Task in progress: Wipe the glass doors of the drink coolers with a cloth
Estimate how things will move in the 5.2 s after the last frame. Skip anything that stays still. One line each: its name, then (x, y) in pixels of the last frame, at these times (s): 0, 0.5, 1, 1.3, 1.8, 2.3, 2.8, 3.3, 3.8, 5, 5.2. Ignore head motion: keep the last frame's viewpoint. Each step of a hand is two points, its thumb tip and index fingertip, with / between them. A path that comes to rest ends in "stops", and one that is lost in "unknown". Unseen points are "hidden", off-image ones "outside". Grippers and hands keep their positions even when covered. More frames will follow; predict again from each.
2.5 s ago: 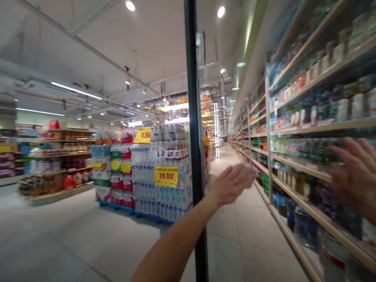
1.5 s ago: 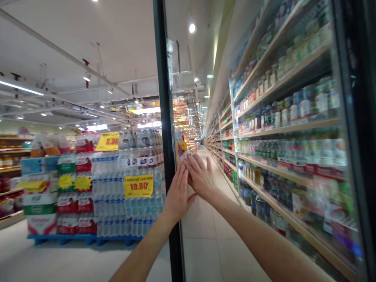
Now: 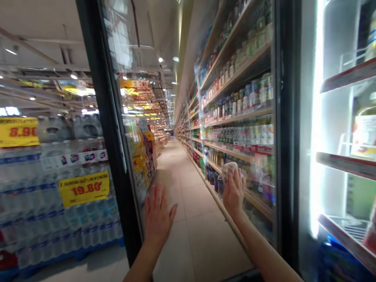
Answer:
white cloth: (229, 170) (233, 174) (230, 176) (235, 176) (244, 173) (249, 173) (248, 170) (239, 166) (230, 171) (202, 170) (246, 153)
left hand: (174, 203)/(166, 188) (175, 204)/(166, 190) (176, 206)/(168, 191) (177, 207)/(168, 192) (177, 208)/(168, 193) (177, 208)/(168, 195) (178, 207)/(170, 193) (190, 197)/(183, 180) stops
right hand: (220, 185)/(220, 172) (221, 188)/(223, 174) (221, 189)/(223, 176) (228, 189)/(228, 178) (233, 185)/(238, 173) (238, 183)/(245, 171) (236, 181)/(241, 168) (232, 179)/(235, 167) (231, 183)/(227, 173) (214, 179)/(205, 170) (231, 169)/(229, 156)

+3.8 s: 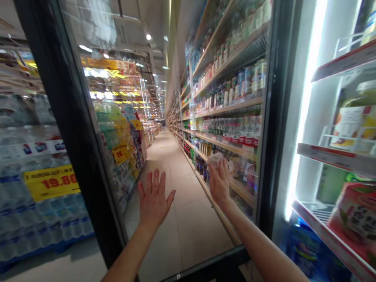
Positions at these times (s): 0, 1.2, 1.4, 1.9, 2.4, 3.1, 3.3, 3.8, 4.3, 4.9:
white cloth: (216, 161) (186, 160) (232, 144) (228, 142) (173, 161) (111, 166) (123, 208) (146, 158) (208, 137) (206, 148)
left hand: (172, 188)/(164, 173) (170, 188)/(163, 173) (170, 189)/(164, 174) (167, 179)/(153, 161) (160, 181)/(148, 163) (104, 205)/(82, 188) (105, 207)/(86, 189) (131, 189)/(119, 170) (163, 176)/(152, 158) (168, 169)/(153, 150)
right hand: (216, 173)/(212, 163) (199, 170)/(189, 160) (217, 159)/(215, 146) (219, 156)/(220, 142) (186, 169)/(175, 157) (121, 191)/(107, 182) (129, 216)/(115, 212) (151, 176)/(138, 168) (201, 160)/(197, 145) (211, 159)/(206, 146)

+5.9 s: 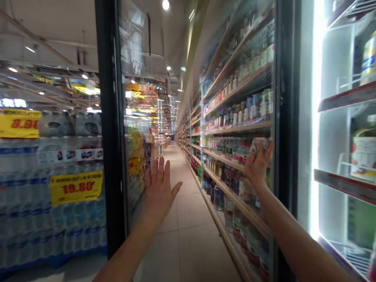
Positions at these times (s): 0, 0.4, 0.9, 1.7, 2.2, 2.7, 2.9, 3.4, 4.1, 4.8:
white cloth: (259, 146) (225, 142) (216, 129) (145, 142) (224, 119) (262, 123) (198, 120) (179, 123) (162, 118) (208, 125)
left hand: (180, 180)/(169, 161) (178, 181)/(169, 162) (167, 185)/(149, 165) (138, 181)/(119, 158) (157, 155)/(144, 131) (166, 151)/(153, 131) (164, 151)/(153, 131) (162, 153)/(153, 133) (131, 139)/(126, 117) (174, 143)/(165, 122)
right hand: (249, 154)/(258, 141) (220, 154)/(222, 139) (203, 145)/(206, 128) (153, 158)/(141, 148) (222, 131)/(221, 116) (243, 128)/(249, 114) (210, 131)/(204, 117) (185, 131)/(176, 118) (173, 132)/(161, 122) (215, 137)/(209, 124)

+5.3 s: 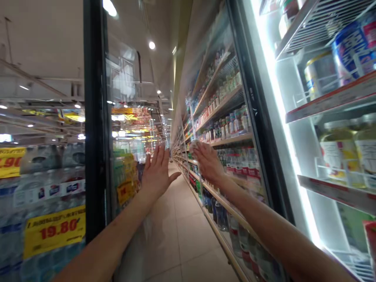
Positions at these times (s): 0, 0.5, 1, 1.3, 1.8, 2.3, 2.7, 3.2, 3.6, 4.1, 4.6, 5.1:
white cloth: (196, 148) (228, 142) (232, 147) (213, 162) (233, 162) (229, 171) (225, 176) (206, 202) (209, 203) (238, 198) (246, 196) (231, 215)
left hand: (178, 169)/(168, 148) (186, 174)/(176, 151) (184, 178)/(177, 155) (180, 189)/(174, 167) (185, 198)/(174, 177) (183, 204)/(174, 184) (185, 208)/(176, 189) (189, 217)/(184, 198) (190, 219)/(184, 199) (204, 231)/(195, 207) (204, 231)/(195, 207) (206, 241)/(197, 213)
right hand: (205, 157)/(198, 145) (225, 154)/(223, 141) (221, 159)/(222, 144) (217, 172)/(212, 159) (226, 179)/(225, 165) (222, 188)/(222, 174) (219, 194)/(219, 181) (217, 211)/(210, 199) (218, 214)/(211, 202) (232, 215)/(232, 203) (236, 213)/(238, 200) (231, 231)/(228, 219)

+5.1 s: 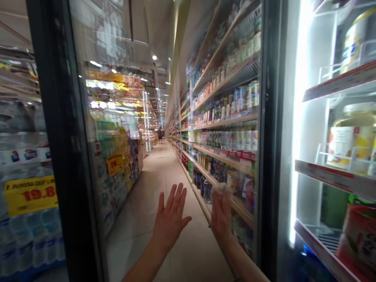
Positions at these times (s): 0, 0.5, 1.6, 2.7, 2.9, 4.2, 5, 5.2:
white cloth: (220, 192) (209, 206) (241, 157) (238, 123) (198, 126) (173, 97) (177, 147) (112, 88)
left hand: (193, 213)/(187, 188) (195, 219)/(189, 193) (179, 192)/(174, 172) (165, 160)/(153, 136) (169, 149)/(157, 123) (164, 118)/(167, 101) (170, 147)/(179, 137) (127, 109)/(127, 90)
right hand: (219, 206)/(218, 195) (215, 217)/(208, 207) (231, 170)/(235, 157) (224, 135)/(227, 120) (206, 139)/(201, 126) (178, 109)/(174, 95) (204, 125)/(204, 111) (205, 125)/(204, 112)

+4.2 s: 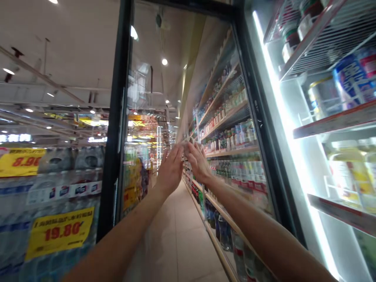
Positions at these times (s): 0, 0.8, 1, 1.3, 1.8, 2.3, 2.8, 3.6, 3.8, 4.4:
white cloth: (187, 145) (191, 185) (147, 143) (179, 192) (173, 199) (165, 218) (165, 196) (195, 175) (221, 219) (237, 188)
left hand: (181, 162)/(183, 148) (185, 185)/(192, 175) (154, 156)/(155, 143) (171, 194)/(182, 185) (163, 207)/(176, 198) (156, 226)/(169, 216) (164, 220)/(174, 210) (194, 192)/(202, 180) (213, 217)/(224, 208) (236, 202)/(242, 193)
right hand: (191, 154)/(188, 142) (213, 163)/(211, 151) (213, 163)/(212, 151) (213, 164)/(211, 152) (211, 175)/(208, 163) (210, 182)/(205, 170) (213, 209)/(205, 197) (241, 214)/(238, 200) (244, 216)/(242, 201) (266, 214)/(267, 198)

